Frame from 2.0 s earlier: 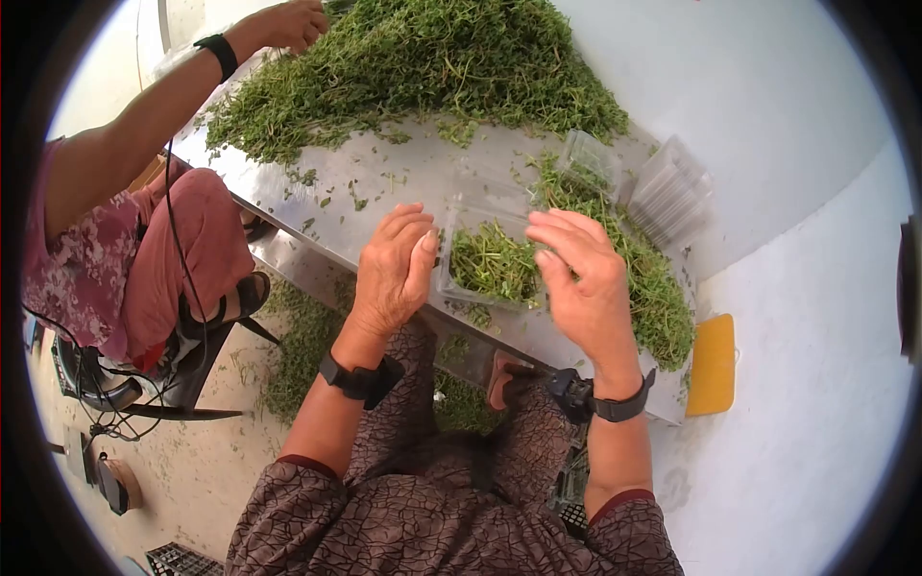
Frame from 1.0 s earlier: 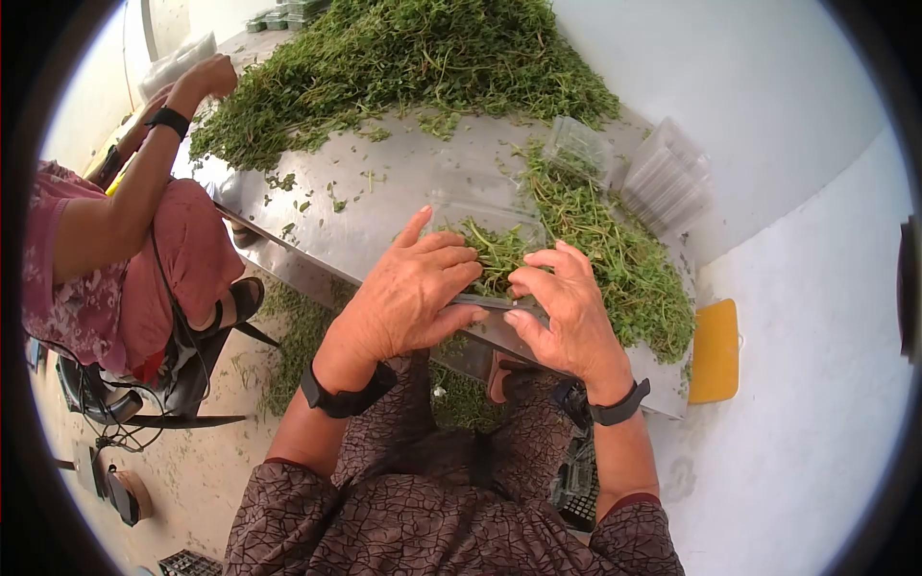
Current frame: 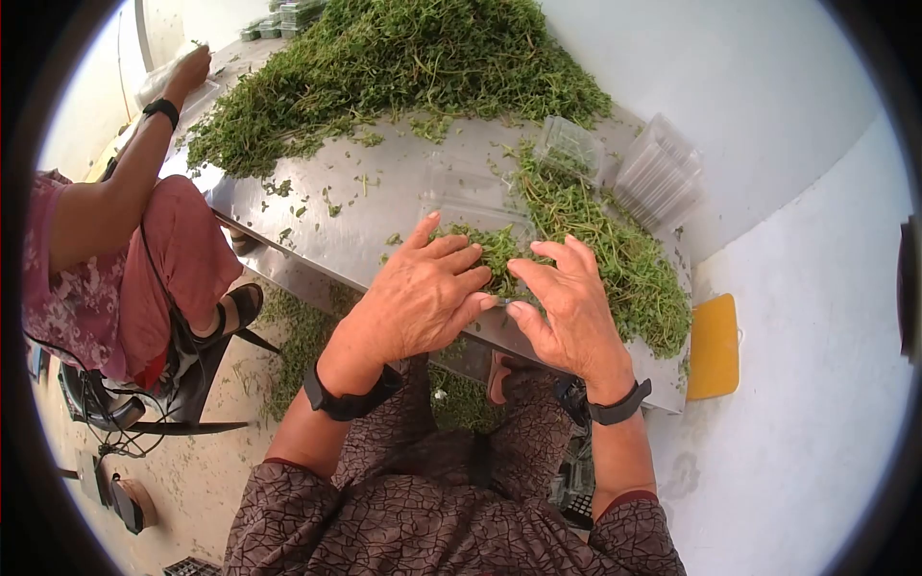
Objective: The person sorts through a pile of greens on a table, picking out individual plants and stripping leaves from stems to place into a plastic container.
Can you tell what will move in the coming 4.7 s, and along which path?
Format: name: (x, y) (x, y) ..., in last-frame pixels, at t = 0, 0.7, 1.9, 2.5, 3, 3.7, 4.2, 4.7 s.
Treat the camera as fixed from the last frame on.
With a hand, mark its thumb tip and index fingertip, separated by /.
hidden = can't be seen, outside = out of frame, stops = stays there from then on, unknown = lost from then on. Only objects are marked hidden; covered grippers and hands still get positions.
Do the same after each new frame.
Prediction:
branched green sprig: hidden hidden (619, 237) (613, 277) (585, 343) (559, 370) (557, 379) (579, 385)
left hand: (491, 301)/(483, 271) (481, 298)/(484, 277) (386, 277)/(406, 259) (552, 336)/(567, 323) (575, 358)/(589, 347) (555, 375)/(557, 382) (544, 391)/(547, 386) (515, 317)/(529, 311)
right hand: (513, 309)/(517, 262) (502, 315)/(510, 280) (638, 261)/(639, 262) (626, 300)/(612, 295) (560, 371)/(567, 368) (569, 382)/(586, 357) (562, 398)/(565, 389) (616, 382)/(608, 377)

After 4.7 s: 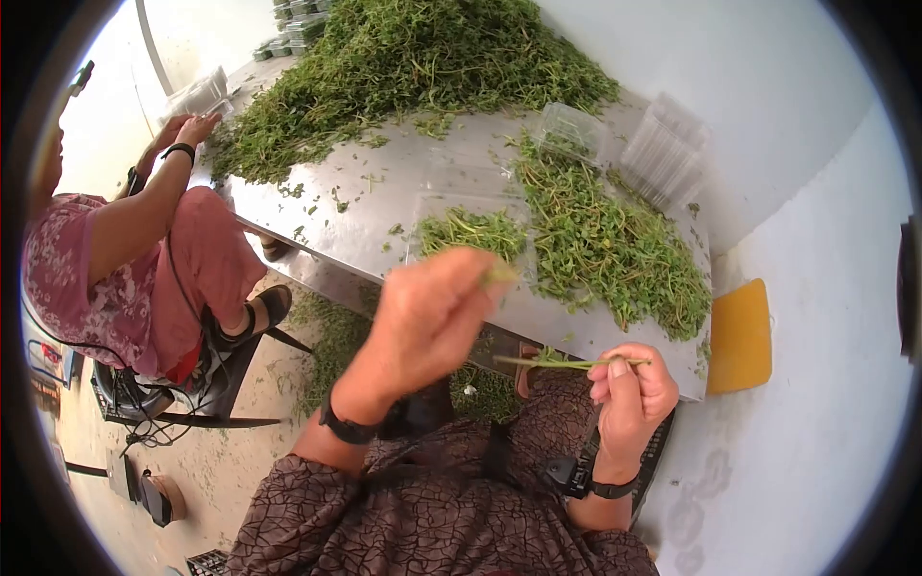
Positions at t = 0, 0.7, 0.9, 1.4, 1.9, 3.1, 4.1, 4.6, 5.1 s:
branched green sprig: (573, 363) (592, 326) (587, 330) (561, 373) (513, 366) (528, 379) hidden hidden hidden
left hand: (489, 286)/(504, 281) (537, 361)/(572, 341) (532, 367)/(568, 342) (507, 347)/(519, 341) (473, 258)/(478, 220) (458, 291)/(464, 267) (412, 279)/(412, 245) stops
right hand: (614, 360)/(604, 354) (624, 342)/(613, 327) (617, 351)/(605, 337) (614, 372)/(596, 362) (558, 366)/(547, 359) (531, 381)/(530, 377) (526, 234)/(529, 201) (580, 280)/(588, 261) (603, 262)/(606, 260)

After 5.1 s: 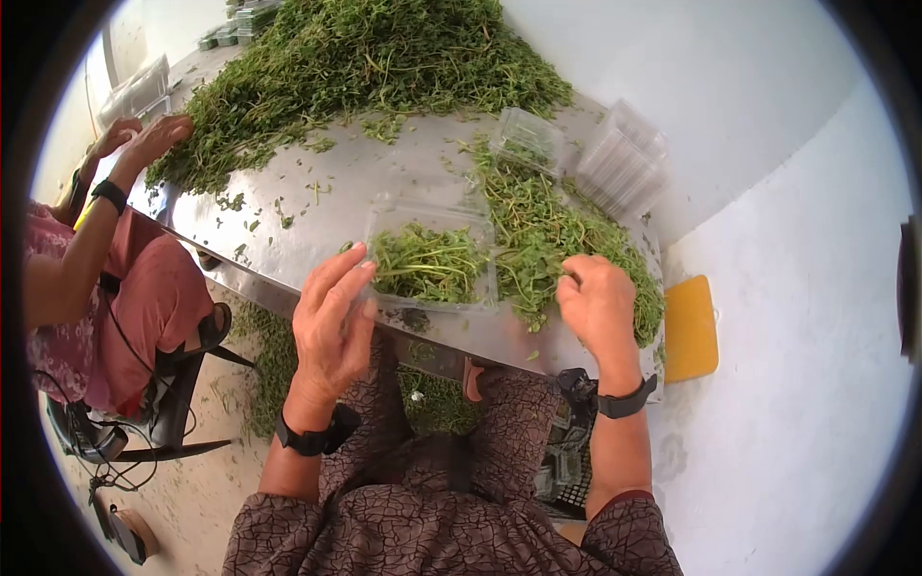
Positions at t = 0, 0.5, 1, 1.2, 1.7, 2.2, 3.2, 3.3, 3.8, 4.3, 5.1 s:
small bunch of leafy greens: (550, 276) (562, 258) (467, 233) (446, 266) (446, 266) (452, 255) (455, 255) (460, 267) (460, 267) hidden hidden
left hand: (365, 302)/(369, 266) (356, 295)/(369, 263) (366, 300)/(370, 269) (365, 301)/(368, 270) (413, 333)/(429, 293) (438, 325)/(451, 276) (450, 320)/(454, 280) (448, 319)/(452, 283) (440, 320)/(443, 297) (436, 324)/(443, 300) (459, 326)/(452, 299)
right hand: (565, 278)/(568, 276) (594, 254)/(589, 249) (501, 237)/(497, 223) (485, 260)/(483, 242) (499, 314)/(490, 275) (457, 308)/(468, 287) (482, 286)/(483, 254) (501, 286)/(501, 250) (508, 313)/(508, 292) (479, 282)/(478, 280) (580, 265)/(581, 238)

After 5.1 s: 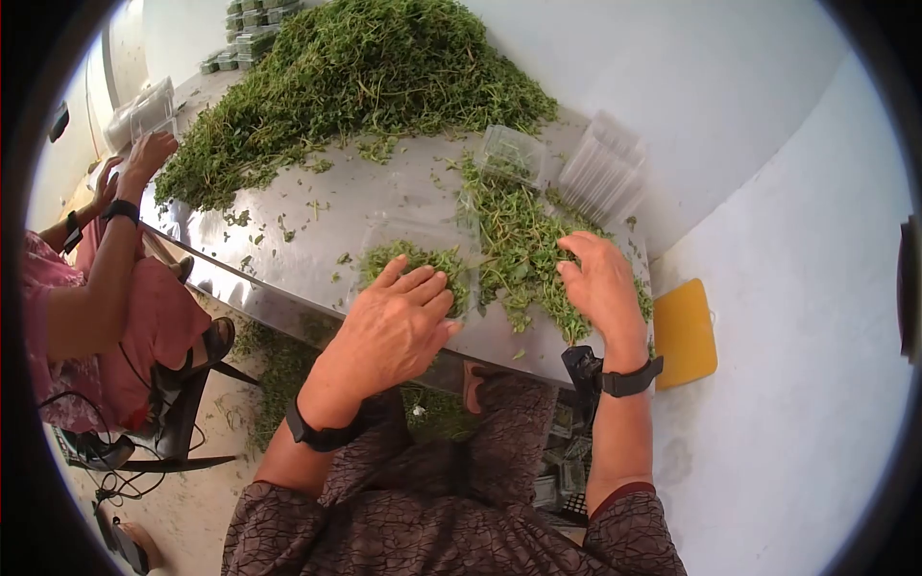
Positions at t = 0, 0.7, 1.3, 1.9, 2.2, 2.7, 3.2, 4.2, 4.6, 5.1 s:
broad-leaved sprig with curved stem: hidden hidden (528, 256) (545, 225) (473, 215) (421, 270) (458, 268) (539, 289) (504, 343) (483, 370)
left hand: (448, 325)/(441, 300) (426, 332)/(425, 302) (428, 333)/(429, 300) (431, 342)/(434, 304) (410, 351)/(416, 320) (346, 321)/(349, 299) (404, 321)/(418, 284) (404, 312)/(407, 284) (360, 326)/(367, 294) (356, 324)/(364, 299)
right hand: (562, 267)/(562, 241) (578, 242)/(574, 239) (529, 262)/(535, 257) (550, 223)/(551, 224) (472, 215)/(470, 217) (455, 255)/(450, 235) (480, 273)/(474, 247) (543, 285)/(530, 275) (471, 398)/(460, 384) (501, 320)/(507, 302)

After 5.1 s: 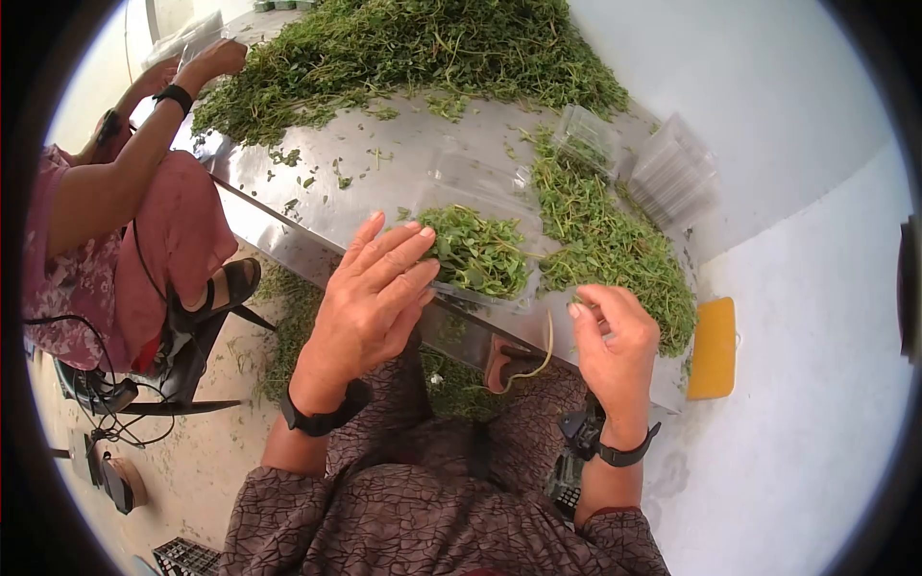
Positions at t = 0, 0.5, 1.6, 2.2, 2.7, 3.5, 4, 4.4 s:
left hand: (415, 291)/(432, 266) (420, 295)/(432, 265) (432, 298)/(444, 262) (459, 277)/(451, 249) (446, 288)/(448, 256) (444, 373)/(422, 371) (439, 355)/(422, 357) (444, 346)/(424, 350)
right hand: (571, 311)/(580, 293) (556, 307)/(557, 291) (487, 230)/(488, 232) (504, 259)/(508, 248) (567, 251)/(568, 231) (570, 275)/(564, 251) (620, 220)/(621, 221) (586, 202)/(606, 207)

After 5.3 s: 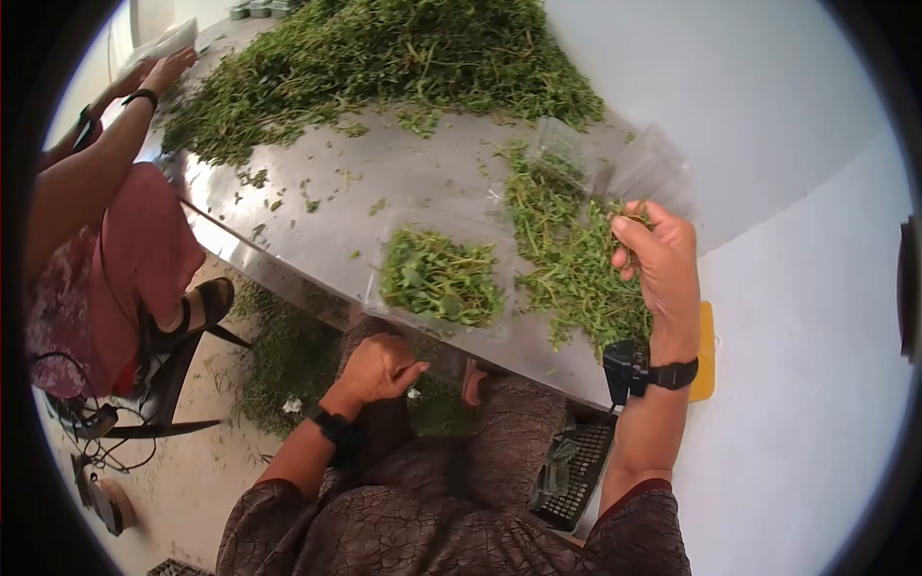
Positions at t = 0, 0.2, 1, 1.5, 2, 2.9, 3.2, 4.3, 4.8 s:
small leafy sprig: (617, 222) (585, 215) hidden hidden hidden hidden hidden hidden hidden
long-stemmed green sprig: hidden hidden (595, 247) (627, 239) (646, 270) (604, 329) (570, 322) (508, 346) (525, 359)
left hand: (422, 367)/(404, 369) (425, 368)/(406, 370) (424, 373)/(404, 375) (430, 392)/(416, 392) (552, 395)/(565, 374) (565, 361)/(570, 377) (557, 378)/(559, 394) (456, 390)/(463, 404) (472, 400)/(479, 410)
right hand: (613, 217)/(609, 214) (572, 217)/(563, 209) (597, 259)/(606, 244) (632, 249)/(632, 250) (661, 259)/(654, 258) (611, 330)/(615, 323) (589, 339)/(597, 327) (580, 368)/(588, 353) (601, 355)/(616, 336)

